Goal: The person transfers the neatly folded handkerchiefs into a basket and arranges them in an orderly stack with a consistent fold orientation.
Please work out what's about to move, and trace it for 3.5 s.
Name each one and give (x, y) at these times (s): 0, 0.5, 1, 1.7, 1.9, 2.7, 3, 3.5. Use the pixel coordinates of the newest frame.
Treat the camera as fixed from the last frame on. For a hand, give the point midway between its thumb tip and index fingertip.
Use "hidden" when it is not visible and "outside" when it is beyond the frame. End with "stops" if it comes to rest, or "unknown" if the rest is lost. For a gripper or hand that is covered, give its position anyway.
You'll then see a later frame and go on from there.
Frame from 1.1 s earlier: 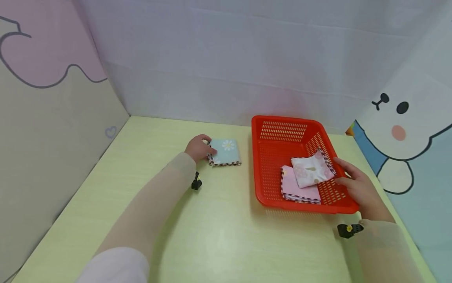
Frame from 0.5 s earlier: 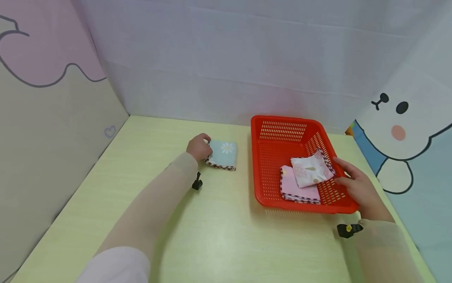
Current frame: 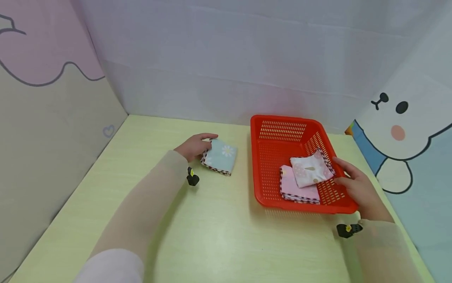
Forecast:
folded light blue floral handkerchief: (220, 156) (221, 157) (224, 150) (228, 134) (232, 128) (260, 125) (270, 126) (281, 129)
left hand: (213, 142) (213, 147) (217, 139) (217, 124) (220, 118) (247, 114) (257, 115) (267, 118)

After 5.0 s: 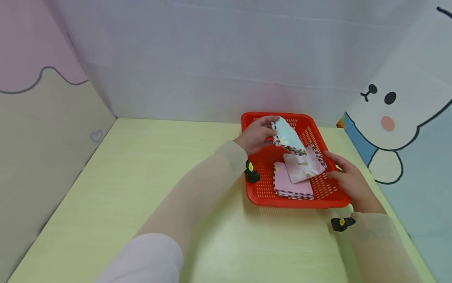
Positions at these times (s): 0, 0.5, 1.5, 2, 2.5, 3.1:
folded light blue floral handkerchief: (288, 137) (290, 141) (282, 153) (270, 156) stops
left hand: (279, 123) (283, 126) (273, 128) (270, 127) (253, 130) (236, 139)

